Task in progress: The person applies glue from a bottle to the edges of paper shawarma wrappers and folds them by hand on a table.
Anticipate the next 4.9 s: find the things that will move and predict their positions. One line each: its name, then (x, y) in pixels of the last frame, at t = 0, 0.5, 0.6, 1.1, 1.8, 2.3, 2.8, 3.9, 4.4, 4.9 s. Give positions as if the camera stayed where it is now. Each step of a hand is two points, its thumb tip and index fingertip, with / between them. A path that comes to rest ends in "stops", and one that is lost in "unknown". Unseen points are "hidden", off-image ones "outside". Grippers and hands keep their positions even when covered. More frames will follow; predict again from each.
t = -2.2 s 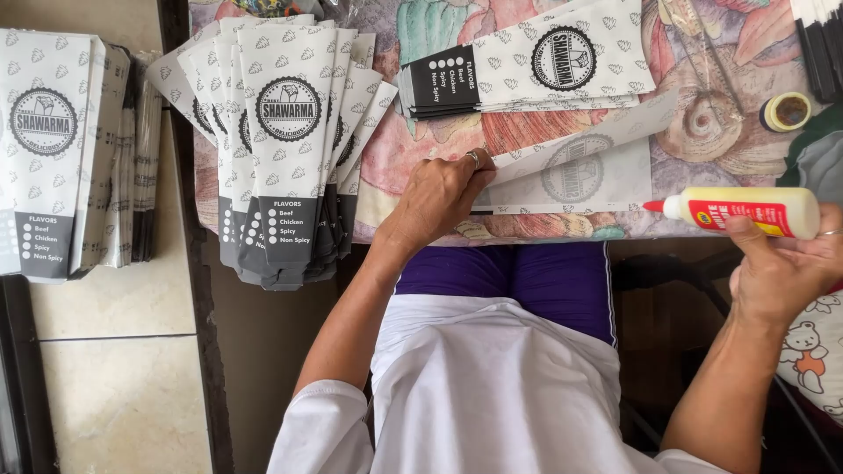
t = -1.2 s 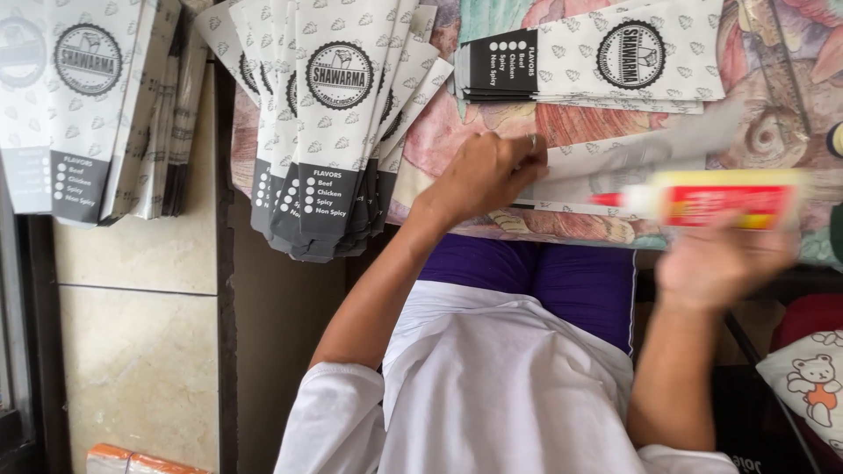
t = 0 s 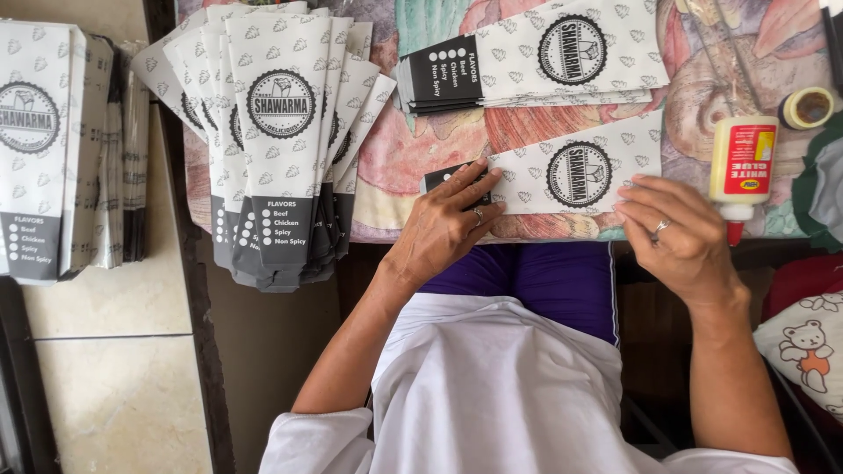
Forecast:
white glue bottle with red nozzle: (743, 167) (743, 167) (743, 167) (743, 167) (743, 167) (743, 167) (804, 191) (752, 208) (601, 206) (509, 200)
printed paper shawarma wrapper: (551, 176) (546, 176) (546, 175) (544, 178) (456, 167) (287, 127) stops
printed paper shawarma wrapper: (540, 58) (540, 58) (540, 58) (540, 58) (539, 46) (538, 172) (544, 170) (551, 167) (555, 156) (558, 144)
left hand: (498, 215)/(502, 204) (453, 237)/(464, 214) (472, 232)/(456, 226) (507, 217)/(436, 150) (398, 181)/(389, 200) (370, 153)/(387, 129) (494, 200)/(499, 186) (492, 162)/(478, 166) (490, 156)/(470, 165) (485, 151)/(480, 151)
right hand: (631, 200)/(618, 201) (571, 208)/(579, 130) (572, 209)/(580, 132) (570, 215)/(585, 129) (618, 102)/(561, 63) (688, 168)/(692, 147) (804, 188)/(830, 163) (733, 201)/(779, 193) (599, 202)/(623, 191) (510, 209)/(539, 190)

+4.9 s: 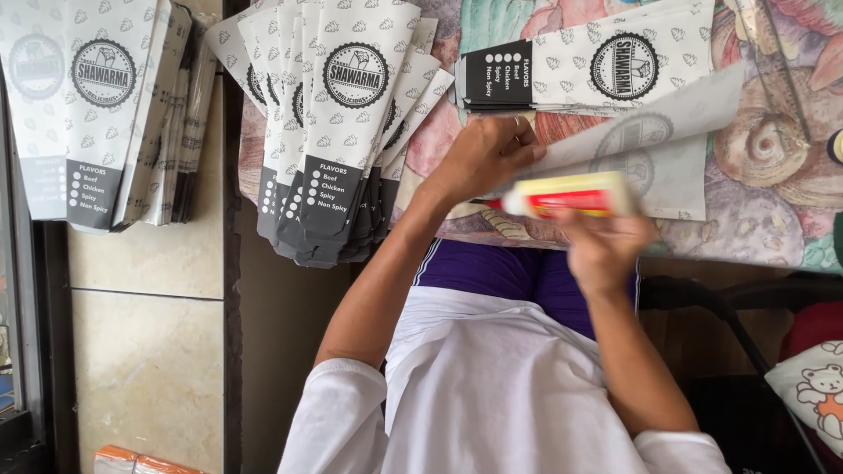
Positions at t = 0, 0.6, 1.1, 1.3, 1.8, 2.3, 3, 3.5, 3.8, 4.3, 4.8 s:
white glue bottle with red nozzle: (566, 198) (803, 191) stops
printed paper shawarma wrapper: (613, 153) (593, 177) (594, 176) (594, 177) (595, 174) (594, 176) (596, 175) (587, 179) (559, 207) (356, 125) (364, 125)
printed paper shawarma wrapper: (591, 70) (591, 70) (591, 70) (591, 70) (591, 70) (591, 70) (591, 70) (591, 70) (591, 70) (614, 82) (605, 186)
left hand: (538, 153)/(531, 153) (535, 201)/(537, 196) (524, 202)/(532, 199) (524, 200)/(534, 198) (546, 216)/(560, 202) (574, 185)/(575, 178) (561, 204)/(550, 159) (576, 256)/(583, 189) (537, 235)/(546, 224) (327, 122)/(292, 98) (549, 223)/(548, 198)
right hand: (555, 212)/(586, 196) (728, 199)/(723, 202) (674, 209)/(670, 213) (674, 208)/(670, 209) (613, 209)/(621, 155) (614, 215)/(639, 127) (642, 196)/(656, 125) (596, 261)/(644, 189) (700, 210)/(733, 168) (645, 116)/(628, 117) (707, 216)/(710, 204)

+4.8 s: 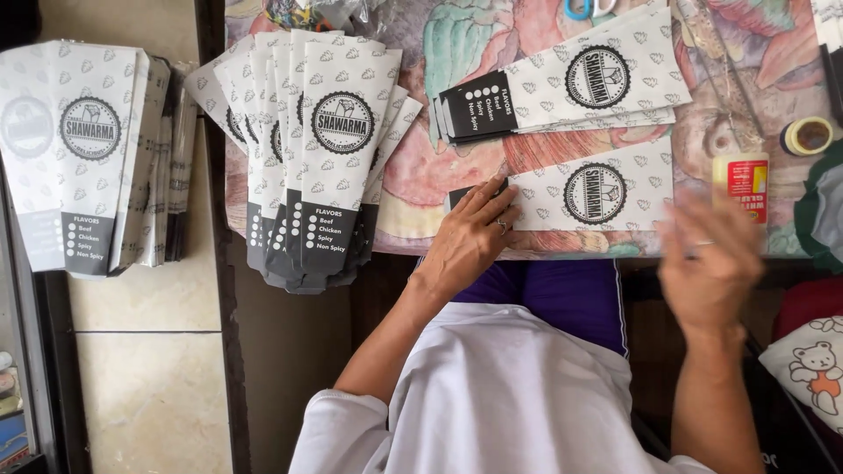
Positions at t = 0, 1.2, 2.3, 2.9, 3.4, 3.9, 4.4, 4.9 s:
white glue bottle with red nozzle: (742, 195) (749, 241) (768, 242) (626, 227) (515, 212) (738, 183) stops
printed paper shawarma wrapper: (564, 198) (582, 195) (575, 190) (570, 177) (571, 172) (564, 195) stops
left hand: (521, 233)/(518, 210) (507, 185)/(498, 187) (506, 190)/(492, 196) (501, 170)/(487, 183) (502, 167)/(500, 169) (521, 214)/(520, 199) (514, 211)/(520, 184) (512, 207)/(522, 182)
right hand: (666, 215)/(668, 204) (735, 238)/(785, 240) (764, 237)/(803, 246) (624, 231)/(653, 223) (511, 224)/(536, 205) (743, 180)/(794, 158) (626, 223)/(627, 217) (603, 218)/(633, 149)

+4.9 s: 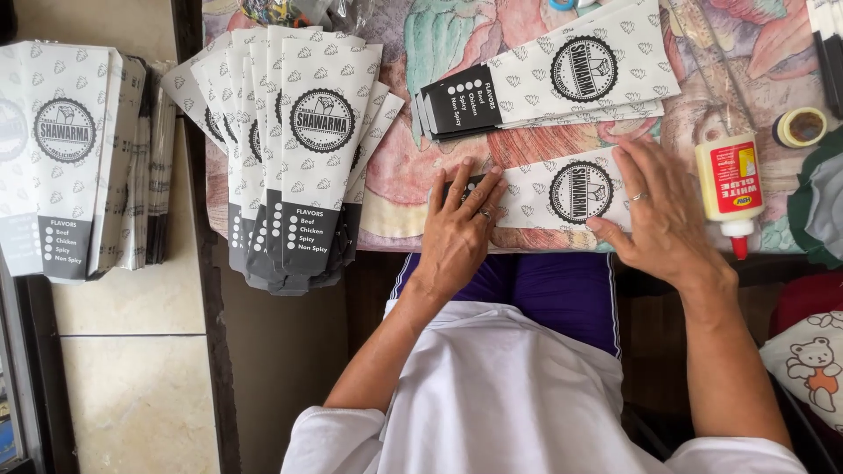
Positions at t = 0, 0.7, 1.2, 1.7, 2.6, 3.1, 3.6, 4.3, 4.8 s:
white glue bottle with red nozzle: (730, 186) (730, 186) (730, 186) (730, 186) (730, 186) (730, 186) (780, 220) (695, 224) (546, 217)
printed paper shawarma wrapper: (551, 194) (545, 194) (548, 195) (545, 198) (299, 156) stops
printed paper shawarma wrapper: (553, 79) (553, 79) (553, 79) (553, 79) (549, 126) (551, 183) (562, 177) (562, 178) (558, 163)
left hand: (496, 208)/(506, 183) (471, 213)/(444, 169) (543, 219)/(533, 172) (545, 271)/(522, 183) (284, 168)/(239, 155) (511, 220)/(512, 192) (503, 179)/(497, 178) (502, 170)/(481, 181) (497, 161)/(486, 167)
right hand: (589, 220)/(618, 148) (586, 229)/(613, 149) (588, 228)/(615, 151) (515, 309)/(546, 211) (591, 128)/(581, 125) (721, 222)/(781, 184) (758, 222)/(797, 219) (679, 225)/(713, 223) (530, 229)/(563, 219)

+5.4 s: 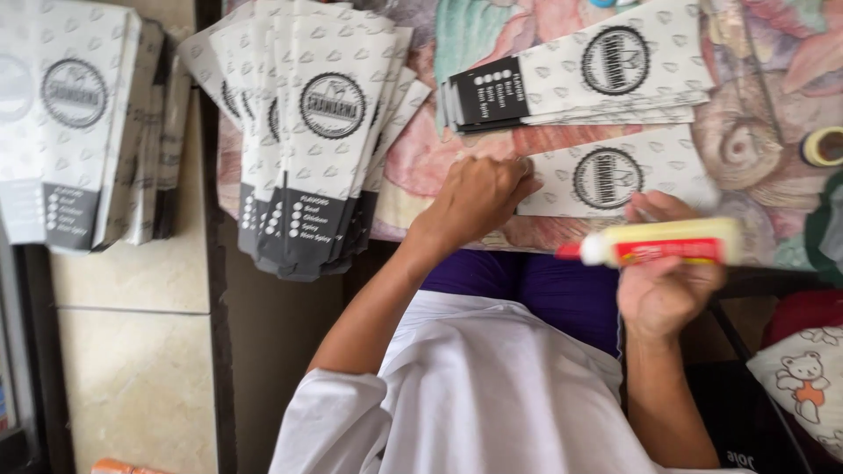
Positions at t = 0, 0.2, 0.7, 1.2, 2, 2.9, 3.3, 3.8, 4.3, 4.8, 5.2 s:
white glue bottle with red nozzle: (655, 245) (576, 250) (775, 245) (788, 210) (774, 200) (757, 244) (772, 248) (602, 227) (684, 220) (798, 210) (798, 210)
printed paper shawarma wrapper: (577, 182) (575, 180) (572, 180) (522, 191) (378, 136) stops
printed paper shawarma wrapper: (582, 70) (582, 70) (582, 70) (582, 70) (584, 189) (594, 187) (593, 186) (600, 168) (586, 179) (584, 190) (588, 189)
left hand: (530, 184)/(519, 177) (532, 199)/(536, 180) (544, 229)/(547, 192) (471, 219)/(442, 160) (536, 227)/(537, 200) (529, 186)/(523, 186) (528, 187)/(520, 186) (527, 165)/(520, 168) (533, 190)/(535, 182) (523, 217)/(530, 215) (531, 218)/(532, 220)
right hand: (672, 264)/(676, 213) (579, 252)/(576, 206) (784, 242)/(793, 225) (677, 117)/(686, 92) (762, 214)/(826, 174) (736, 238)/(777, 240) (751, 241)/(786, 256) (588, 227)/(607, 214) (683, 224)/(710, 227) (709, 218)/(699, 216) (666, 221)/(666, 222)

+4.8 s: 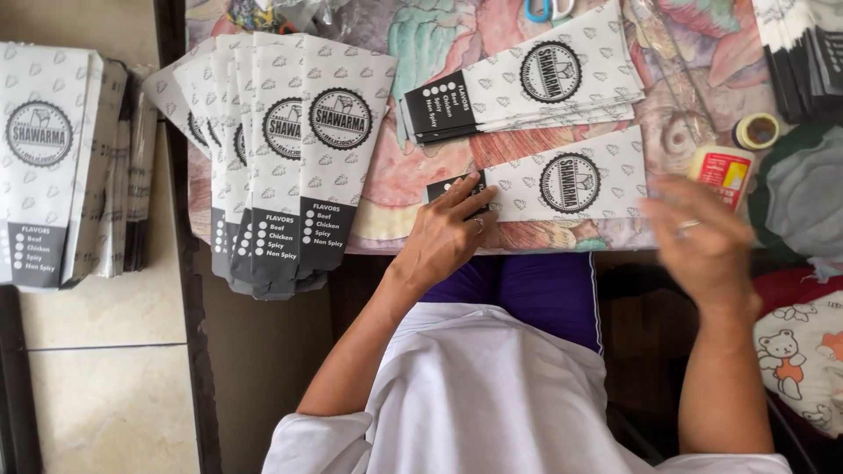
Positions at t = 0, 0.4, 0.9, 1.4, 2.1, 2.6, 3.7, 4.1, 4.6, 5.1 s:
white glue bottle with red nozzle: (719, 180) (719, 180) (719, 180) (719, 180) (719, 180) (719, 180) (723, 198) (704, 220) (723, 220) (553, 212)
printed paper shawarma wrapper: (540, 188) (542, 187) (543, 183) (544, 186) (543, 192) (518, 230) (300, 148) stops
printed paper shawarma wrapper: (520, 83) (520, 83) (520, 83) (520, 83) (520, 83) (520, 83) (535, 184) (547, 175) (545, 178) (546, 163)
left hand: (486, 219)/(492, 216) (492, 219)/(493, 221) (496, 231)/(501, 217) (548, 210)/(561, 158) (516, 260)/(531, 207) (485, 246)/(500, 247) (501, 216)/(497, 198) (489, 178)/(482, 186) (486, 177)/(479, 183) (481, 164)/(475, 170)
right hand: (653, 203)/(643, 202) (616, 210)/(615, 211) (555, 201)/(553, 177) (562, 220)/(563, 145) (568, 243)/(569, 178) (633, 182)/(635, 153) (701, 208)/(725, 194) (693, 225)/(742, 215) (715, 220)/(762, 209) (554, 216)/(577, 212)

